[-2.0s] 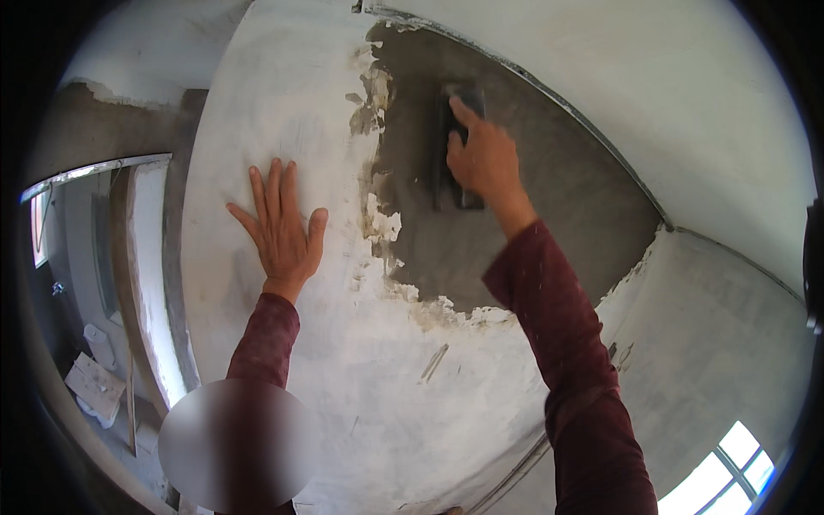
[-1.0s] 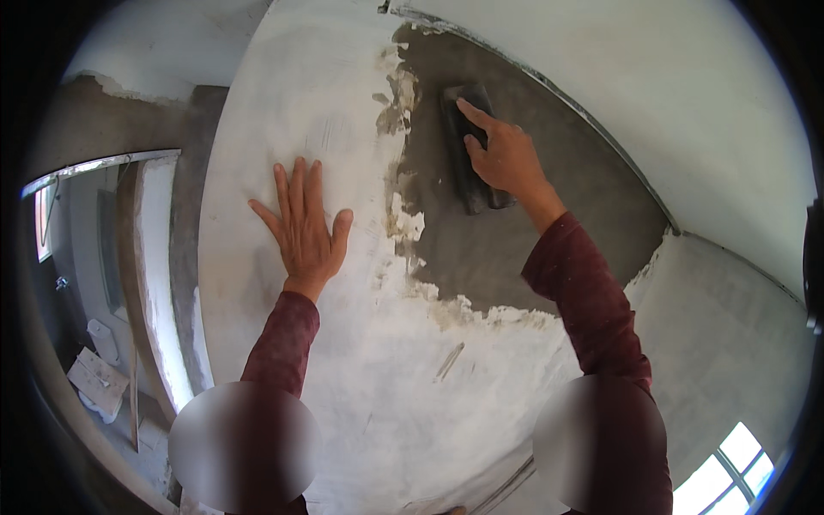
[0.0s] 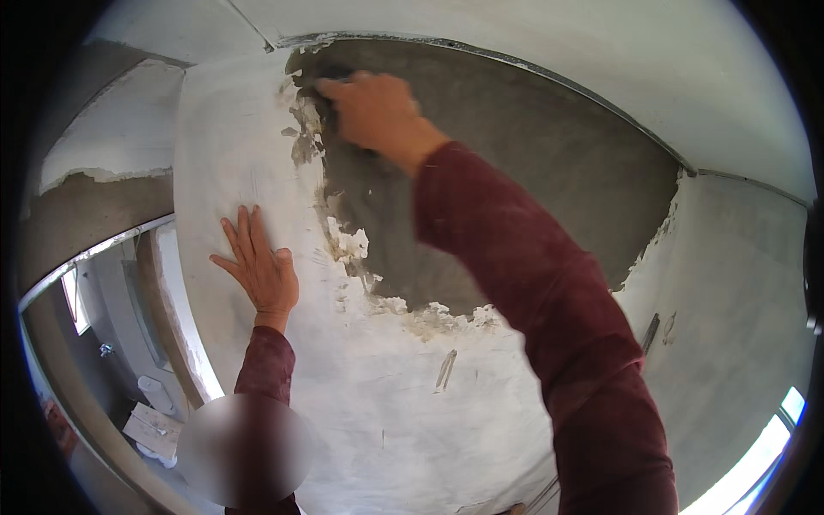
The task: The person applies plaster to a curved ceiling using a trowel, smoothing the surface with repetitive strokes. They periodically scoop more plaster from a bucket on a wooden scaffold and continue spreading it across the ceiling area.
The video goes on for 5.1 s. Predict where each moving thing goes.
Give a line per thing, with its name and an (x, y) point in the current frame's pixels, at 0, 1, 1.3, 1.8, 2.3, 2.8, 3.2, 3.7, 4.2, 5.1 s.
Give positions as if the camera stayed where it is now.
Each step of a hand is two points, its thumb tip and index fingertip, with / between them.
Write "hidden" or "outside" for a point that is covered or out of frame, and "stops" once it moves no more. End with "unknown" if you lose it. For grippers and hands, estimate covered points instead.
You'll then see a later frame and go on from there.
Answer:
black rectangular plastering float: (350, 106) (570, 156) (513, 117) (647, 180) (497, 122) (641, 179) (660, 191) (622, 186) (649, 196) (655, 195)
left hand: (285, 240)/(253, 207) (340, 119)/(320, 80) (402, 87)/(375, 54) (434, 86)/(415, 47) (418, 75)/(403, 43) unknown
right hand: (359, 101)/(340, 76) (568, 136)/(571, 118) (502, 111)/(487, 86) (642, 159)/(640, 139) (495, 108)/(482, 83) (637, 157)/(636, 135) (661, 176)/(664, 162) (633, 170)/(635, 152) (655, 179)/(658, 163) (649, 182)/(655, 166)

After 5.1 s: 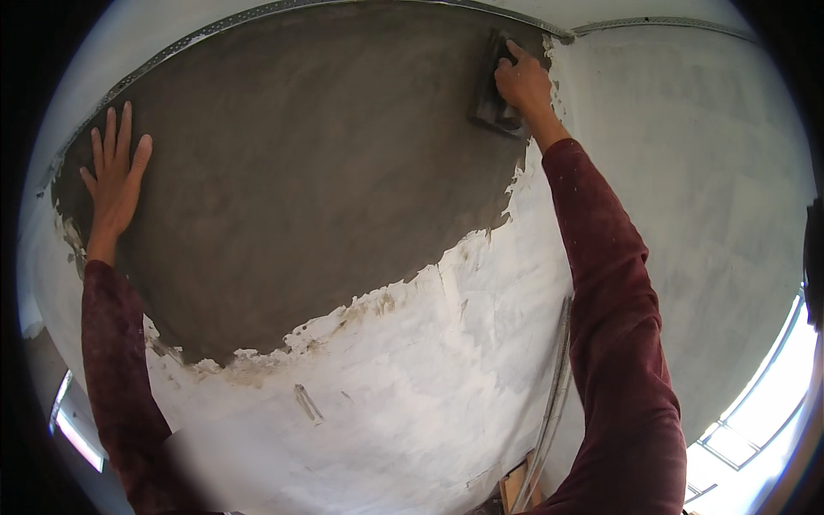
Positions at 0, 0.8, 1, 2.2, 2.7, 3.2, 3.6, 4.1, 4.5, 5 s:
black rectangular plastering float: (503, 84) (384, 99) (348, 166) (309, 255) (304, 317) (210, 245) (225, 150) (186, 165) (141, 217) (135, 198)
left hand: (150, 143)/(125, 108) (156, 138)/(133, 104) (122, 196)/(101, 149) (134, 378)/(105, 354) (137, 382)/(107, 353) stops
right hand: (488, 70)/(489, 47) (375, 84)/(378, 53) (353, 139)/(339, 111) (314, 256)/(302, 221) (306, 319)/(302, 280) (212, 266)/(185, 235) (210, 157)/(196, 123) (172, 175)/(163, 150) (126, 226)/(115, 205) (115, 213)/(120, 190)

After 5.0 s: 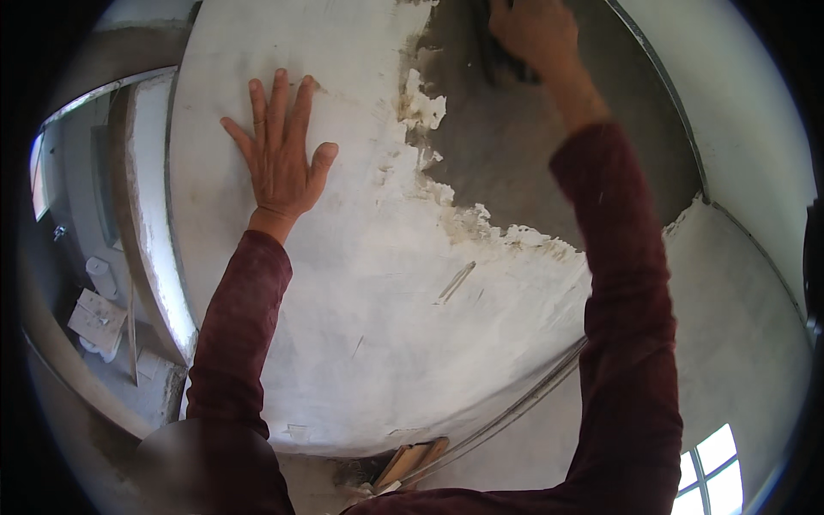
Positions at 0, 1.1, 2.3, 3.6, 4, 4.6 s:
black rectangular plastering float: (509, 32) outside (498, 99) (610, 176) (620, 177) (611, 173)
left hand: (333, 143)/(302, 80) (348, 154)/(318, 93) (306, 144)/(274, 83) (454, 153)/(428, 76) unknown
right hand: (483, 14)/(487, 5) outside (485, 107)/(479, 63) (627, 165)/(638, 147) (627, 164)/(637, 145) (621, 157)/(631, 137)

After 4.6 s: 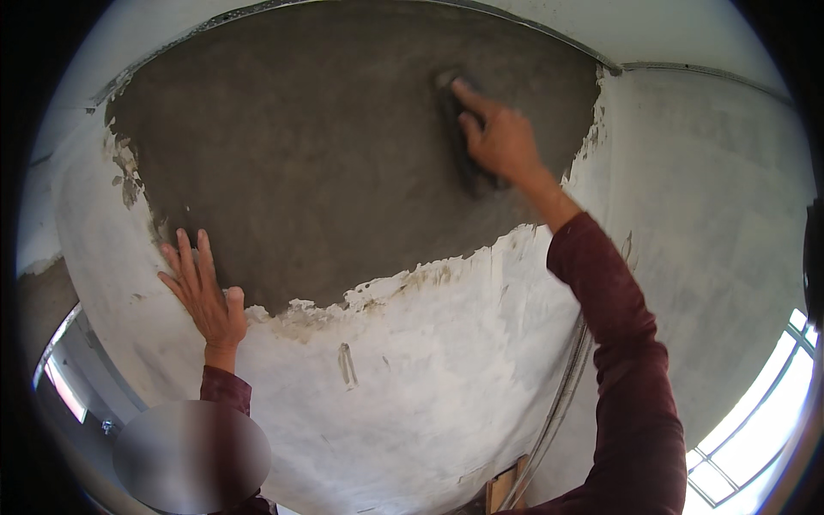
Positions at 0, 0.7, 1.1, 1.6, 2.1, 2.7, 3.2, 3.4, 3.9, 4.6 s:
black rectangular plastering float: (471, 135) (379, 178) (371, 139) (440, 119) (465, 118) (451, 107) (530, 100) (413, 208) (537, 125) (585, 112)
left hand: (237, 287)/(199, 232) (257, 277)/(225, 227) (263, 280)/(232, 227) unknown
right hand: (467, 108)/(463, 76) (380, 175)/(362, 140) (360, 118)/(350, 83) (431, 112)/(421, 87) (451, 113)/(445, 81) (433, 96)/(428, 68) (506, 86)/(509, 65) (413, 199)/(391, 173) (526, 115)/(528, 97) (584, 93)/(589, 76)

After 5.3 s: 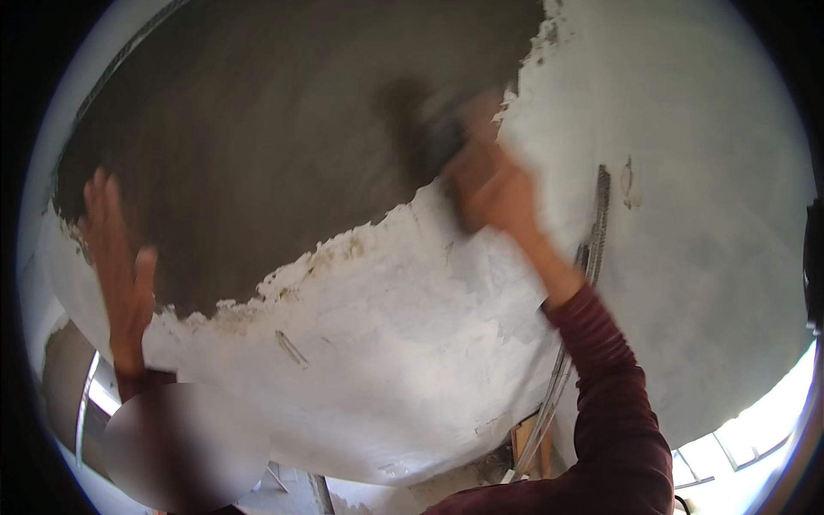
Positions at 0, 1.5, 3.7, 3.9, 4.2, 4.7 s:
black rectangular plastering float: (463, 167) (192, 133) (238, 358) (174, 265) (229, 346) (449, 190)
left hand: (151, 242)/(113, 178) outside unknown
right hand: (453, 175)/(456, 140) (168, 134)/(180, 87) (250, 357)/(213, 348) (178, 282)/(151, 251) (231, 367)/(197, 360) (430, 181)/(435, 155)

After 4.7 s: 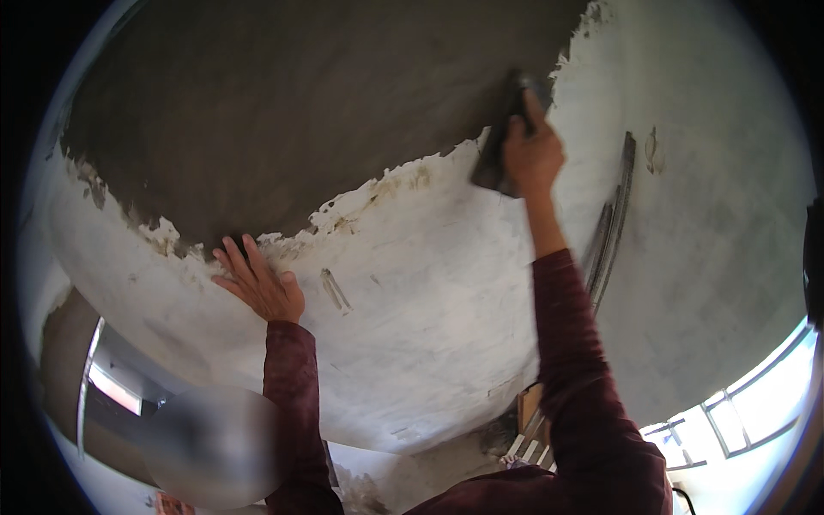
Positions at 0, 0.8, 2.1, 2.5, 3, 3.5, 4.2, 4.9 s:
black rectangular plastering float: (510, 135) (433, 172) (429, 159) (441, 153) (450, 195) (534, 105) (540, 77) (536, 145)
left hand: (285, 274)/(241, 233) (297, 275)/(267, 233) (283, 297)/(244, 251) (293, 287)/(258, 241) unknown
right hand: (494, 125)/(498, 104) (424, 177)/(413, 145) (418, 159)/(405, 127) (430, 161)/(423, 128) (451, 183)/(438, 152) (530, 98)/(528, 70) (529, 65)/(522, 36) (540, 128)/(539, 96)

